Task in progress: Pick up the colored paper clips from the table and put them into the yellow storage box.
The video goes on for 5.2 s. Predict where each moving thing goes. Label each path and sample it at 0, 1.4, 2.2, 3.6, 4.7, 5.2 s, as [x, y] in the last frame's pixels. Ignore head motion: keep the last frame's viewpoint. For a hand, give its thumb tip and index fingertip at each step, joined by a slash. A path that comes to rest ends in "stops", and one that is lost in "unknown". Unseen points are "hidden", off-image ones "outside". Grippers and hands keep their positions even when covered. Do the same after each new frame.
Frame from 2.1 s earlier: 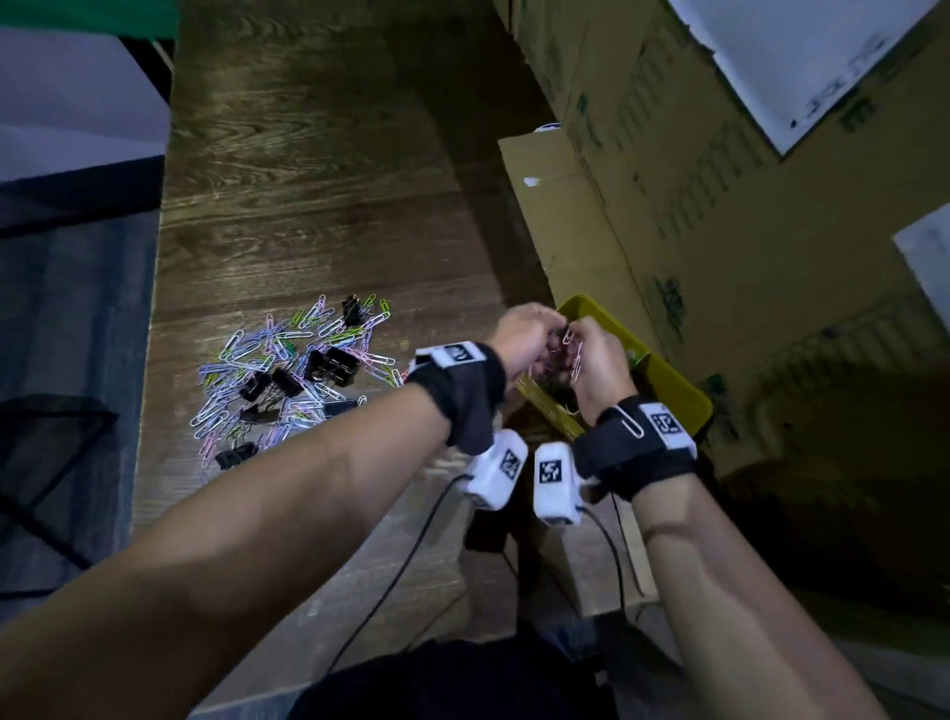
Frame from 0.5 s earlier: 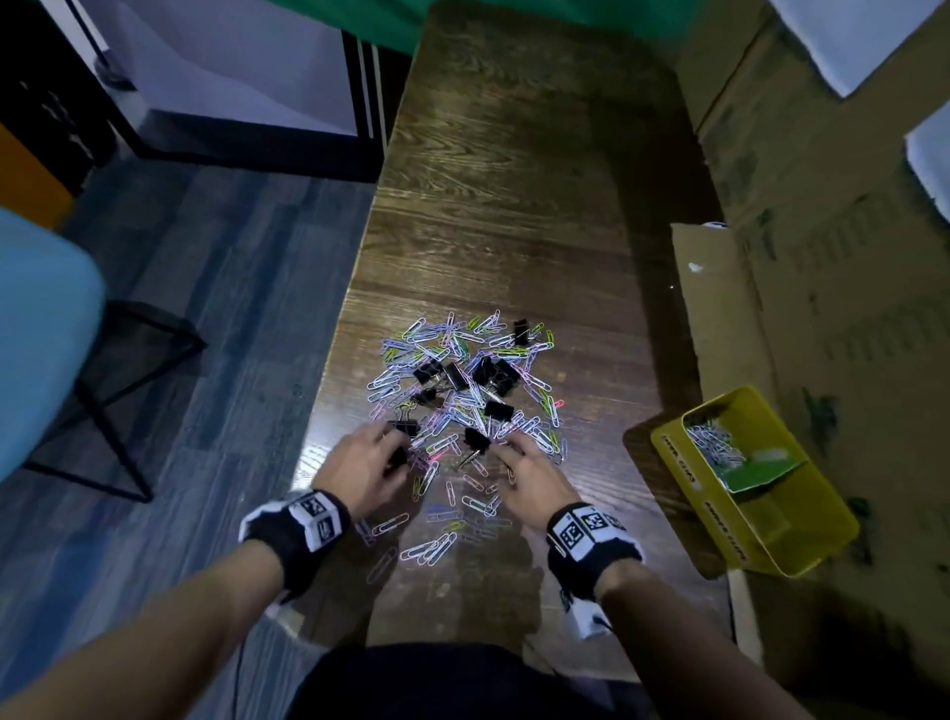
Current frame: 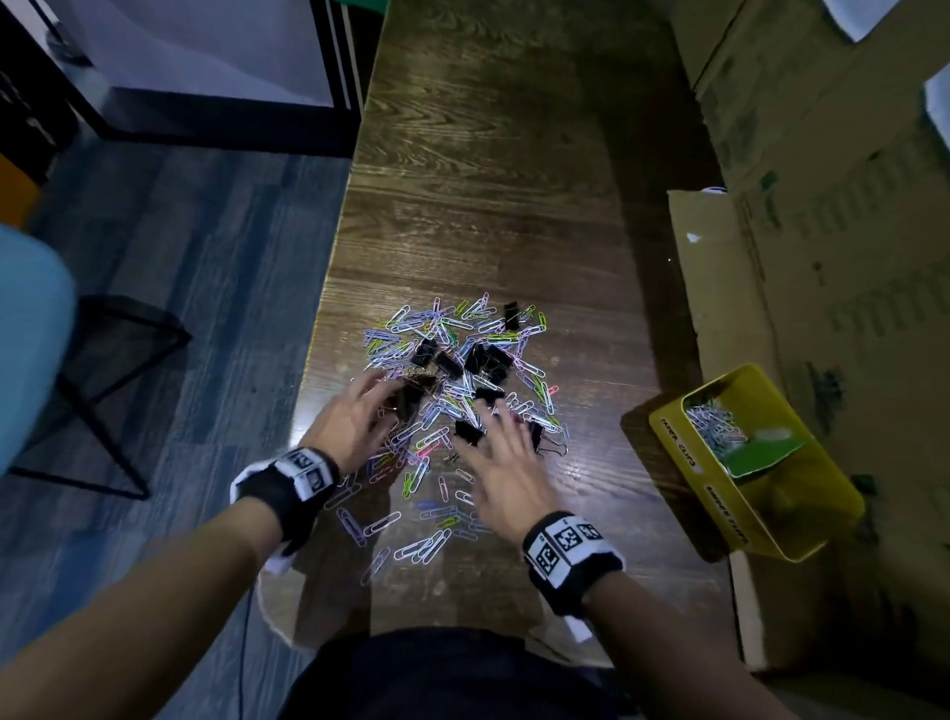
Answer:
yellow storage box: [757, 463] [757, 463] [757, 463] [757, 463] [693, 451] [694, 458]
bunch of colored paper clips: [427, 490] [455, 497] [459, 483] [684, 419] [665, 426] hidden
left hand: [393, 420]/[400, 383] [417, 526]/[412, 524] [428, 524]/[463, 472] [629, 418]/[639, 405] [551, 426]/[569, 435] [436, 545]/[474, 499]
right hand: [487, 483]/[453, 432] [462, 533]/[491, 464] [469, 529]/[479, 473] [713, 471]/[731, 448] [663, 430]/[657, 418] [501, 564]/[501, 547]

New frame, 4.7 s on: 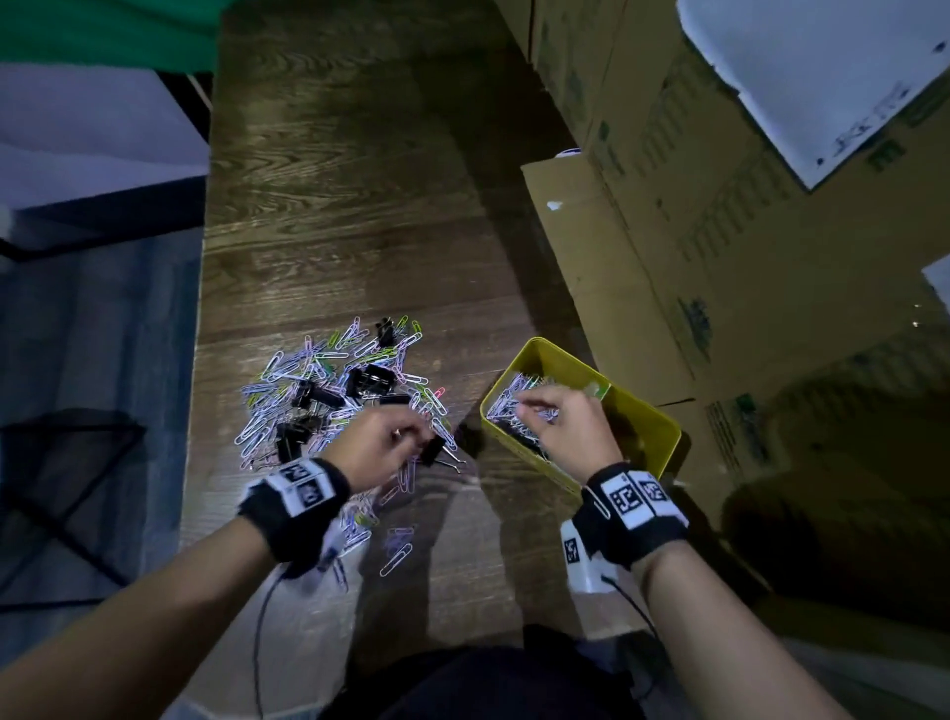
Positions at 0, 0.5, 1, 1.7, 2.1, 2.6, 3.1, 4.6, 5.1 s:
bunch of colored paper clips: hidden [378, 524] [364, 502] [365, 514] [362, 502] [503, 390] [552, 383] hidden hidden
left hand: [413, 435]/[433, 438] [341, 579]/[374, 523] [354, 553]/[364, 479] [351, 526]/[360, 517] [336, 506]/[337, 492] [481, 379]/[487, 364] [528, 404]/[534, 409] [350, 571]/[369, 501] [366, 551]/[364, 468]
right hand: [517, 408]/[515, 397] [404, 582]/[408, 563] [381, 554]/[375, 486] [385, 515]/[386, 518] [393, 493]/[395, 483] [524, 410]/[529, 395] [556, 363]/[556, 359] [415, 540]/[390, 507] [373, 564]/[401, 486]

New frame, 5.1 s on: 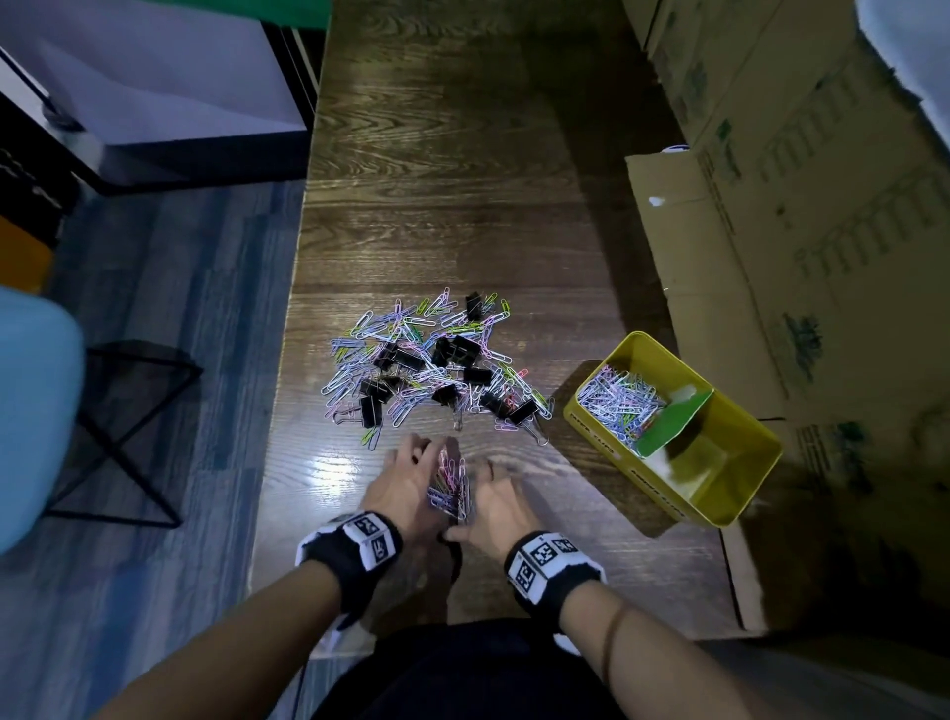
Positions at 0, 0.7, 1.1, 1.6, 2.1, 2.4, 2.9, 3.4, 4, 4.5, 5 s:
bunch of colored paper clips: [450, 487] [450, 480] [451, 487] [460, 492] [503, 433] [635, 373] [622, 390] hidden hidden hidden hidden
bunch of colored paper clips: hidden hidden hidden hidden [462, 503] [462, 503] [462, 503] [455, 491] [457, 493] [541, 421] [637, 373]
left hand: [437, 516]/[444, 436] [441, 492]/[449, 472] [433, 500]/[443, 482] [440, 490]/[447, 474] [470, 454]/[454, 455] [610, 392]/[588, 395] [607, 379]/[612, 379] [442, 502]/[450, 467] [427, 573]/[431, 541] [487, 460]/[500, 469] [625, 367]/[639, 368]
right hand: [446, 530]/[477, 459] [473, 500]/[463, 486] [469, 502]/[463, 501] [471, 506]/[464, 493] [525, 461]/[531, 434] [629, 396]/[649, 373] [627, 378]/[645, 354] [480, 515]/[486, 497] [490, 516]/[477, 506] [549, 437]/[538, 418] [653, 374]/[651, 348]

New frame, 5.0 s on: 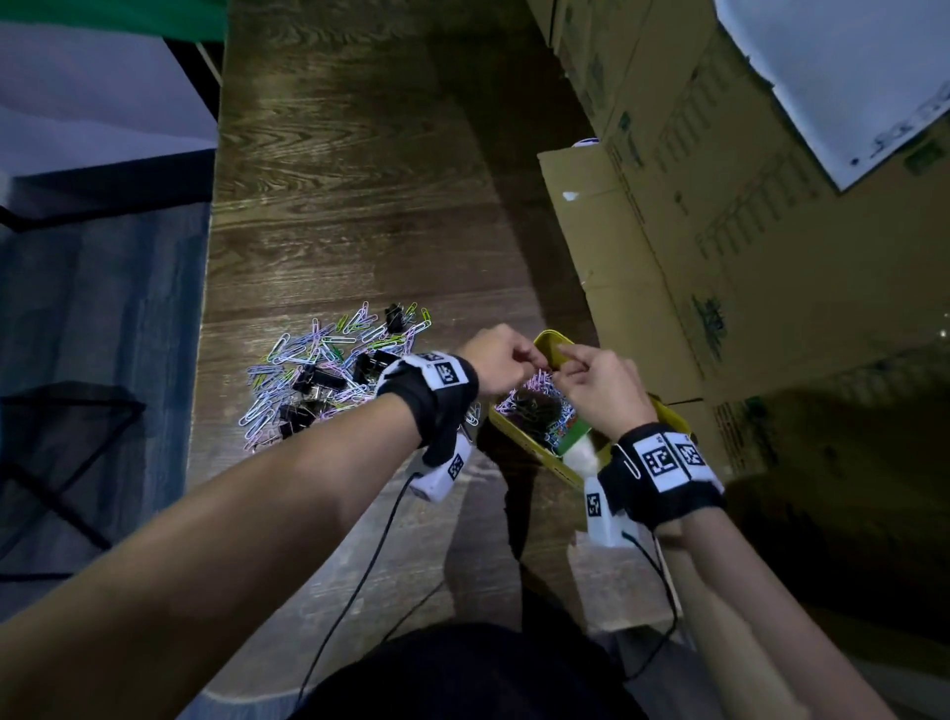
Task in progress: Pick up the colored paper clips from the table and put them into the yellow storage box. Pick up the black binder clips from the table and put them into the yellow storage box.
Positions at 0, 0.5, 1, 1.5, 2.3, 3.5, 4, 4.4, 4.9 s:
bunch of colored paper clips: hidden hidden hidden hidden hidden [336, 401] [337, 426] [323, 421] [323, 421]
black binder clip: hidden hidden hidden hidden [239, 349] [281, 288] stops
black binder clip: hidden hidden hidden hidden [263, 350] [331, 342] stops
black binder clip: hidden hidden hidden [302, 389] [315, 392] [451, 307] stops
black binder clip: hidden hidden hidden [304, 413] [324, 396] [457, 320] [467, 320] stops
left hand: [532, 370]/[546, 369] [352, 431]/[363, 428] [309, 442]/[287, 394] [300, 432]/[297, 410] [242, 349]/[240, 348] [332, 368]/[336, 332] [336, 411]/[346, 376] [302, 355]/[304, 323] [309, 384]/[320, 361]
right hand: [557, 374]/[557, 348] [434, 391]/[422, 387] [320, 410]/[298, 364] [319, 419]/[300, 396] [312, 407]/[304, 390] [436, 322]/[453, 300] [368, 415]/[353, 371] [402, 391]/[383, 350] [352, 360]/[320, 323]

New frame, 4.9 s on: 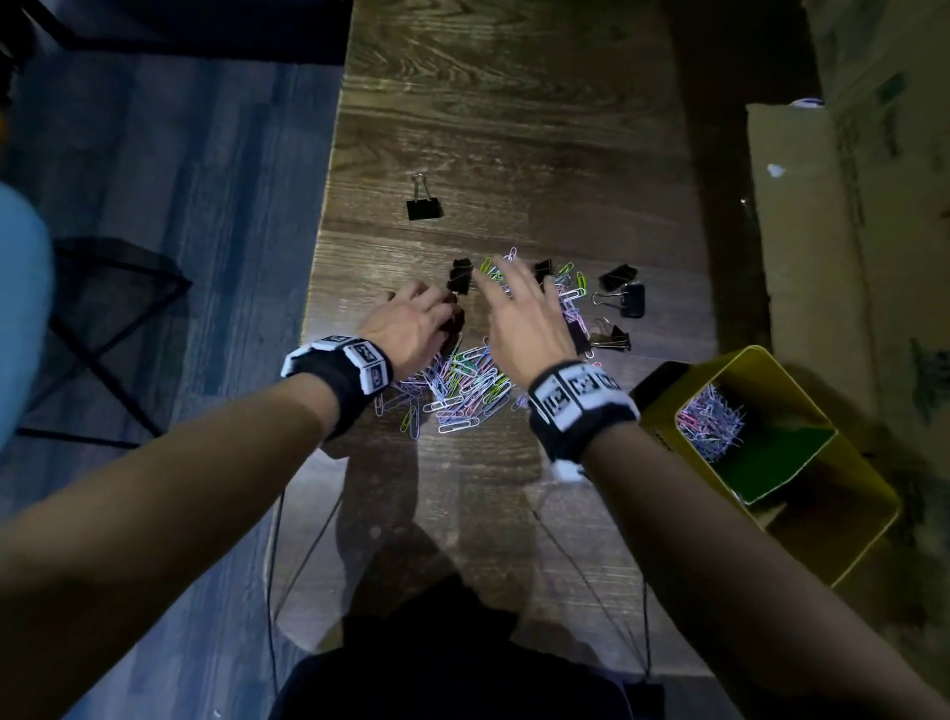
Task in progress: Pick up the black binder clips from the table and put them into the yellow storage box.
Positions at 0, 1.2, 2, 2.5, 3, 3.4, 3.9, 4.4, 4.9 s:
bunch of colored paper clips: [457, 386] [476, 407] [444, 437] [446, 486] [470, 482] [468, 474] [462, 480] [479, 477] [749, 402]
left hand: [442, 335]/[454, 308] [483, 408]/[491, 360] [435, 423]/[427, 370] [428, 433]/[413, 375] [469, 492]/[465, 435] [464, 499]/[436, 462] [448, 478]/[444, 456] [447, 445]/[454, 434] [746, 368]/[754, 360]
right hand: [508, 322]/[479, 268] [520, 420]/[508, 351] [439, 473]/[457, 406] [445, 520]/[492, 412] [468, 517]/[477, 445] [474, 505]/[471, 456] [488, 486]/[497, 474] [562, 484]/[576, 474] [865, 487]/[847, 460]

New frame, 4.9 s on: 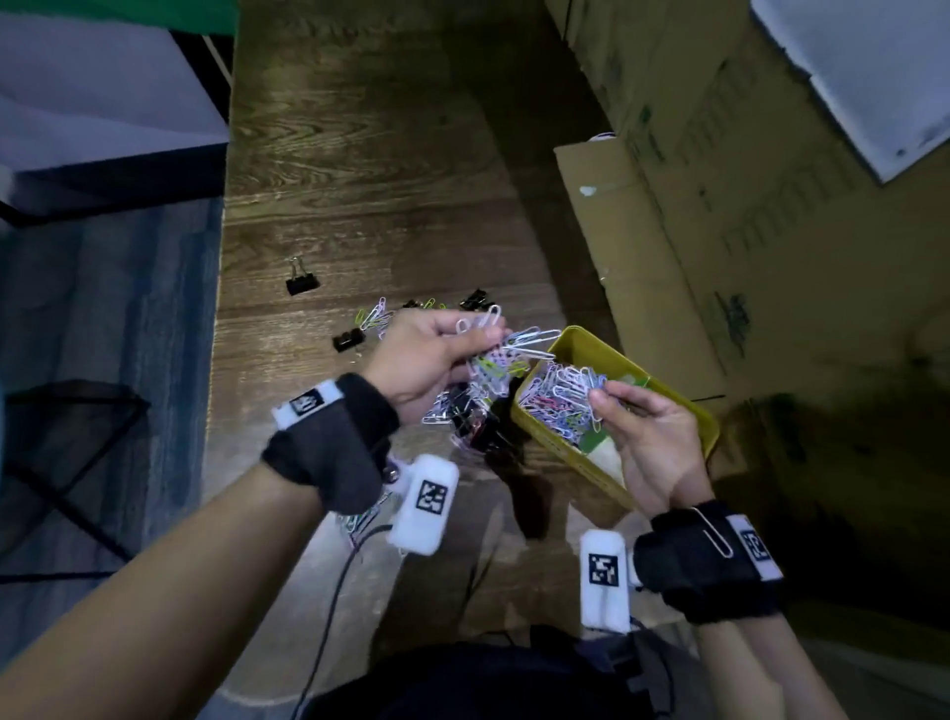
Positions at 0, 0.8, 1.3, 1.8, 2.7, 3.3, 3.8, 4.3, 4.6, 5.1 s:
bunch of colored paper clips: [520, 364] [560, 397] hidden hidden hidden hidden hidden hidden hidden hidden
bunch of colored paper clips: [365, 512] [365, 512] [401, 507] [388, 492] [390, 490] [376, 475] [404, 418] [592, 373] [576, 364] hidden
left hand: [496, 337]/[501, 330] [431, 376]/[445, 374] [380, 518]/[389, 477] [384, 524]/[376, 470] [380, 508]/[380, 484] [356, 483]/[362, 466] [370, 421]/[379, 409] [557, 388]/[558, 375] [546, 377]/[561, 374] [396, 461]/[410, 424]
right hand: [594, 402]/[602, 389] [554, 363]/[557, 361] [438, 480]/[439, 479] [401, 527]/[412, 491] [414, 500]/[407, 477] [409, 479]/[412, 467] [463, 459]/[460, 438] [601, 385]/[614, 368] [580, 364]/[588, 352] [467, 422]/[462, 418]

